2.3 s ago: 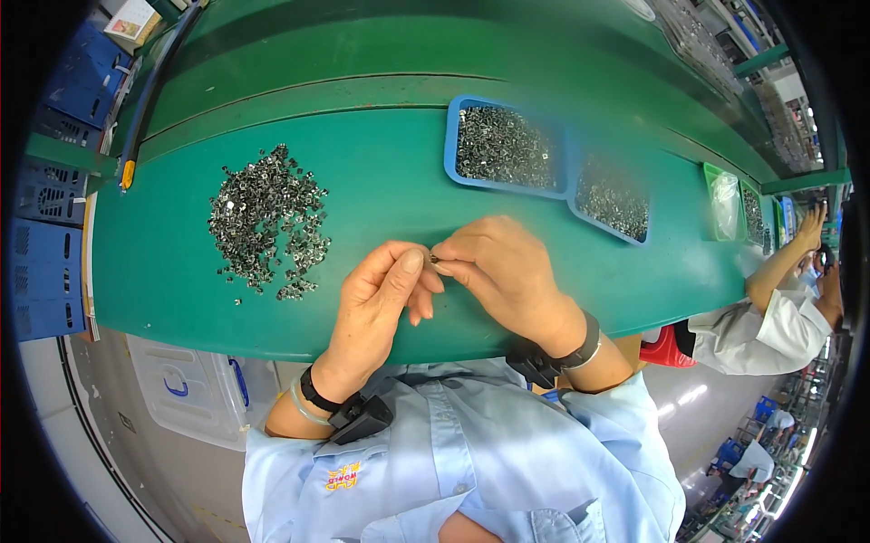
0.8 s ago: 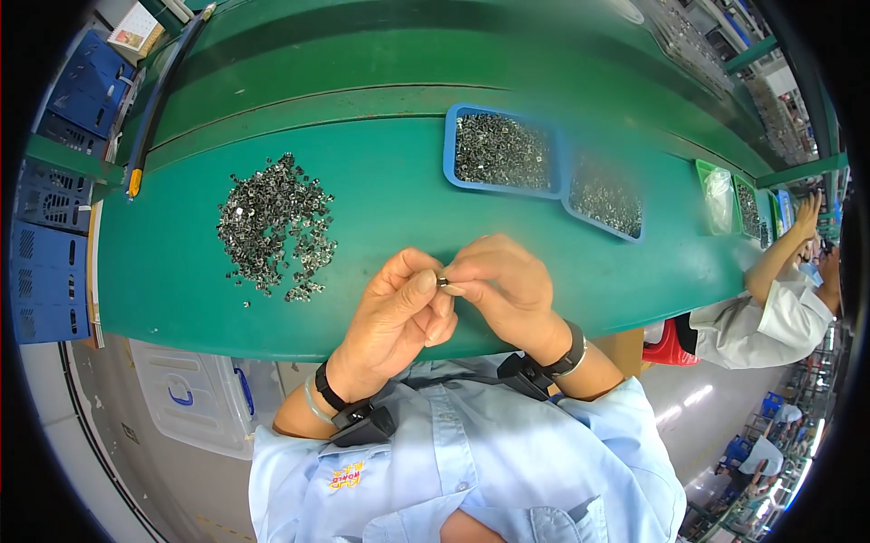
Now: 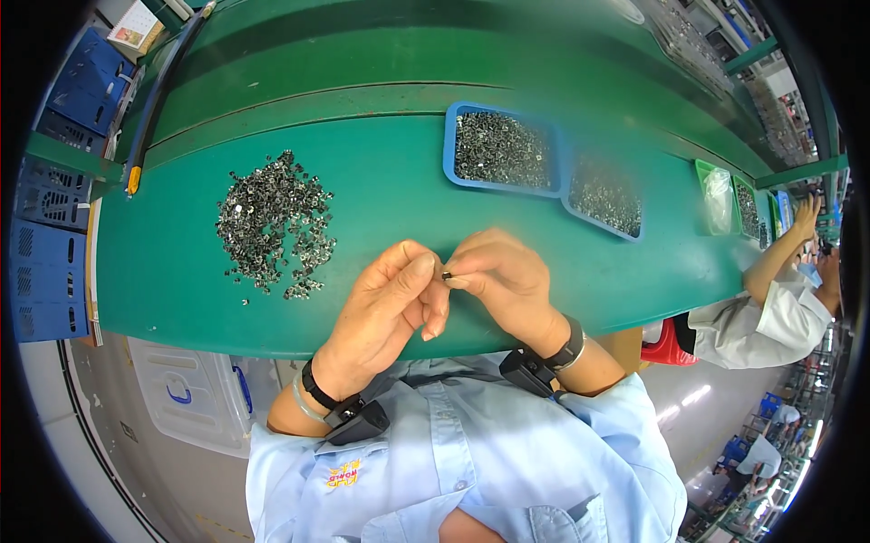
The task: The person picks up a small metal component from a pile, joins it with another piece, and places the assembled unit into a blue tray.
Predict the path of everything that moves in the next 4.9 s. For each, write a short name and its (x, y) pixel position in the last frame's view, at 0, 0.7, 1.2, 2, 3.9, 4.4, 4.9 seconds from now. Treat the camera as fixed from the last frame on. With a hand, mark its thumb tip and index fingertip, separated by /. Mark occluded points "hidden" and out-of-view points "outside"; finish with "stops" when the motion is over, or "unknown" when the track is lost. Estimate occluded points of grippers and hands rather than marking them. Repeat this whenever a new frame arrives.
small dark metal component: hidden hidden (334, 194) (422, 263) (440, 273) (438, 279) (450, 271)
left hand: (424, 257)/(433, 276) (404, 272)/(419, 277) (358, 278)/(373, 280) (408, 257)/(418, 263) (423, 264)/(434, 278) (426, 271)/(431, 283) (433, 275)/(441, 279)
right hand: (449, 282)/(452, 271) (510, 156)/(505, 147) (348, 195)/(343, 184) (434, 275)/(434, 260) (449, 283)/(453, 273) (445, 288)/(447, 277) (456, 282)/(454, 268)

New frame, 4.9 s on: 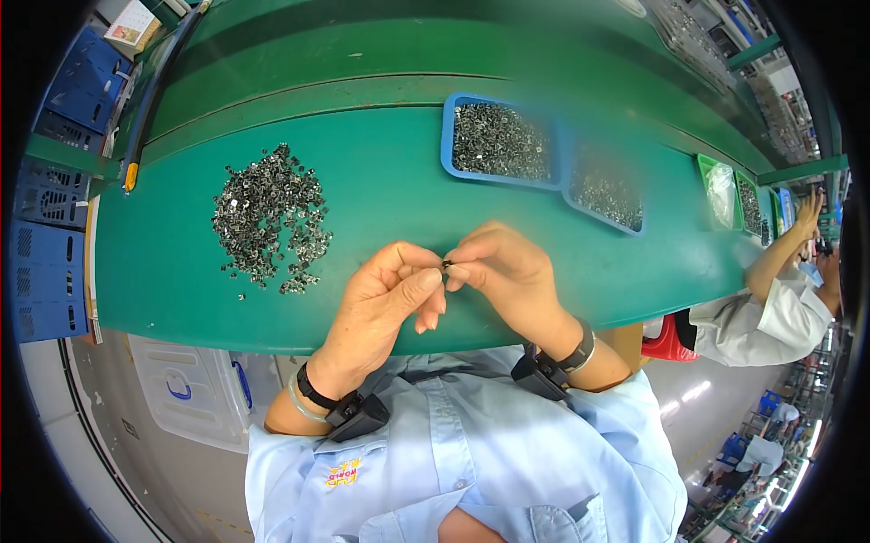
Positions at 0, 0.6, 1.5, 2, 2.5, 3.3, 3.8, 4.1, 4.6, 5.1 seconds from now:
small dark metal component: hidden hidden (345, 233) (407, 254) (424, 256) (432, 254) (434, 272) (432, 275) (436, 271) (437, 265)
left hand: (429, 269)/(438, 273) (434, 269)/(441, 263) (351, 281)/(365, 274) (393, 257)/(409, 260) (409, 252)/(422, 254) (413, 250)/(423, 258) (409, 259)/(430, 265) (412, 261)/(426, 266) (416, 252)/(426, 268) (415, 251)/(428, 268)
right hand: (453, 276)/(451, 262) (461, 261)/(462, 257) (357, 239)/(349, 228) (417, 262)/(413, 247) (434, 261)/(435, 247) (439, 265)/(443, 251) (442, 277)/(441, 264) (440, 280)/(438, 267) (440, 276)/(442, 265) (448, 262)/(449, 256)

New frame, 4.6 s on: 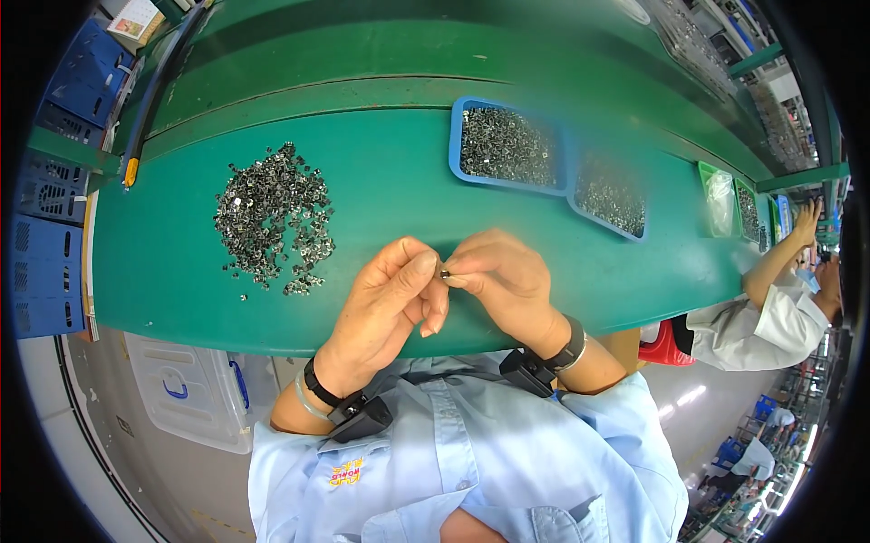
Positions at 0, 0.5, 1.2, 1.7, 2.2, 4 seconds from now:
small dark metal component: hidden hidden (338, 250) (365, 258) (412, 264) (441, 277)
left hand: (426, 255)/(434, 271) (425, 254)/(437, 271) (386, 301)/(399, 304) (348, 274)/(368, 270) (397, 264)/(414, 265) (424, 261)/(433, 272)
right hand: (448, 279)/(451, 269) (456, 265)/(458, 259) (354, 251)/(347, 240) (377, 264)/(372, 250) (424, 270)/(423, 255) (446, 282)/(449, 272)

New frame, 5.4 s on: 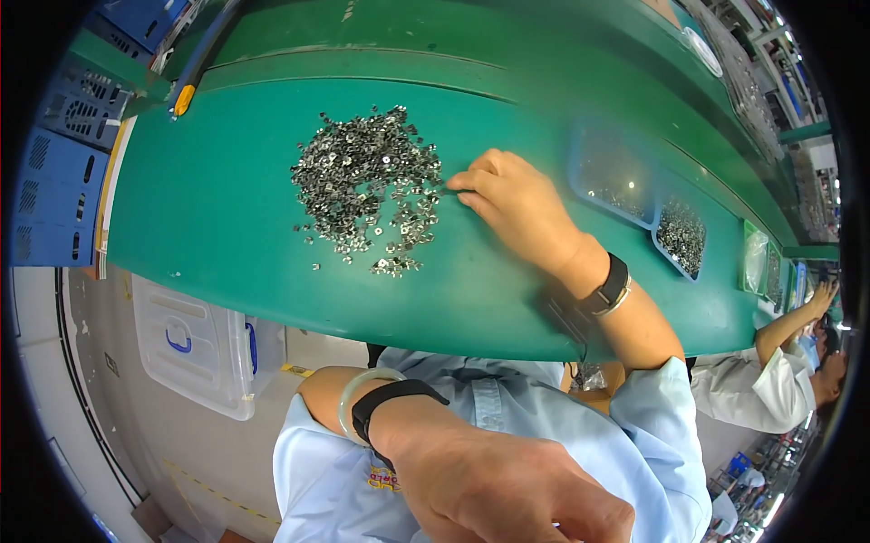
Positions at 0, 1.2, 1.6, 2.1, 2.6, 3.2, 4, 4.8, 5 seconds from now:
small dark metal component: (453, 191) (544, 268) (543, 270) (545, 277) (548, 273) (540, 277) (551, 278) stops
left hand: outside (529, 270)/(534, 267) (530, 266)/(539, 269) (532, 273)/(536, 279) (535, 268)/(538, 280) (529, 265)/(532, 288) (539, 270)/(545, 280) stops
right hand: (469, 203)/(459, 189) (554, 277)/(553, 260) (549, 279)/(550, 265) (551, 288)/(556, 272) (551, 283)/(560, 271) (545, 288)/(554, 274) (550, 287)/(565, 273) (561, 288)/(569, 277) (560, 288)/(568, 277)

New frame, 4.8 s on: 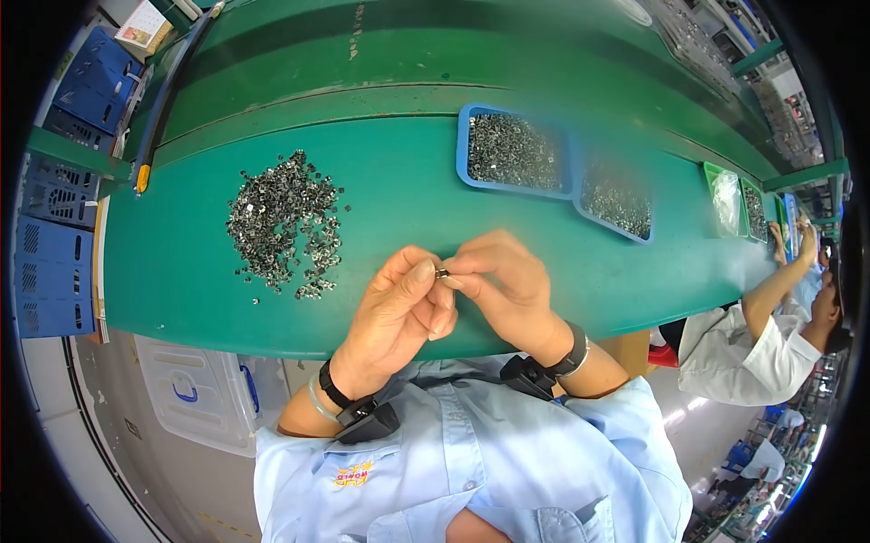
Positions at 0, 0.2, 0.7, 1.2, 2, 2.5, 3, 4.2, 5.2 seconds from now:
small dark metal component: hidden hidden hidden hidden hidden hidden hidden (339, 213) (408, 253)
left hand: (417, 261)/(435, 270) (418, 264)/(434, 271) (425, 263)/(437, 272) (430, 264)/(446, 266) (392, 286)/(405, 288) (378, 272)/(389, 267) unknown
right hand: (452, 279)/(453, 267) (451, 280)/(452, 267) (450, 280)/(451, 270) (451, 278)/(455, 267) (366, 207)/(364, 196) (370, 213)/(369, 203) (365, 213)/(365, 204) (349, 218)/(349, 208) (418, 264)/(410, 244)

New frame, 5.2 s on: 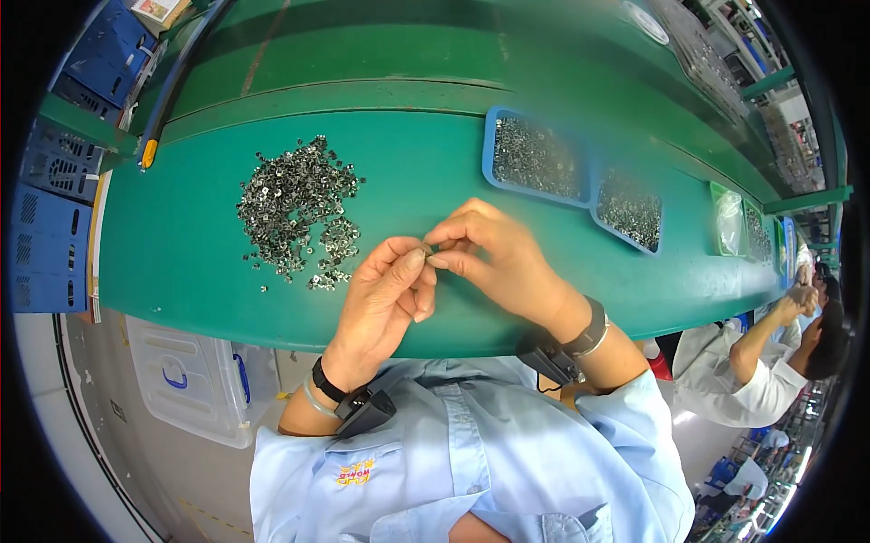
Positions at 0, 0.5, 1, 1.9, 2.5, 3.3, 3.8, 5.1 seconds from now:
small dark metal component: (431, 250) (439, 248) (439, 247) (444, 268) (447, 266) (450, 261) (454, 278) (528, 198)
left hand: (411, 254)/(422, 250) (429, 257)/(434, 244) (429, 254)/(430, 237) (426, 263)/(442, 267) (431, 258)/(444, 266) (431, 255)/(442, 266) (433, 267)/(448, 275) (425, 254)/(440, 259)
right hand: (440, 262)/(434, 241) (445, 261)/(446, 231) (448, 263)/(447, 233) (453, 278)/(457, 262) (456, 277)/(458, 265) (460, 273)/(464, 260) (464, 284)/(468, 271) (532, 205)/(537, 196)

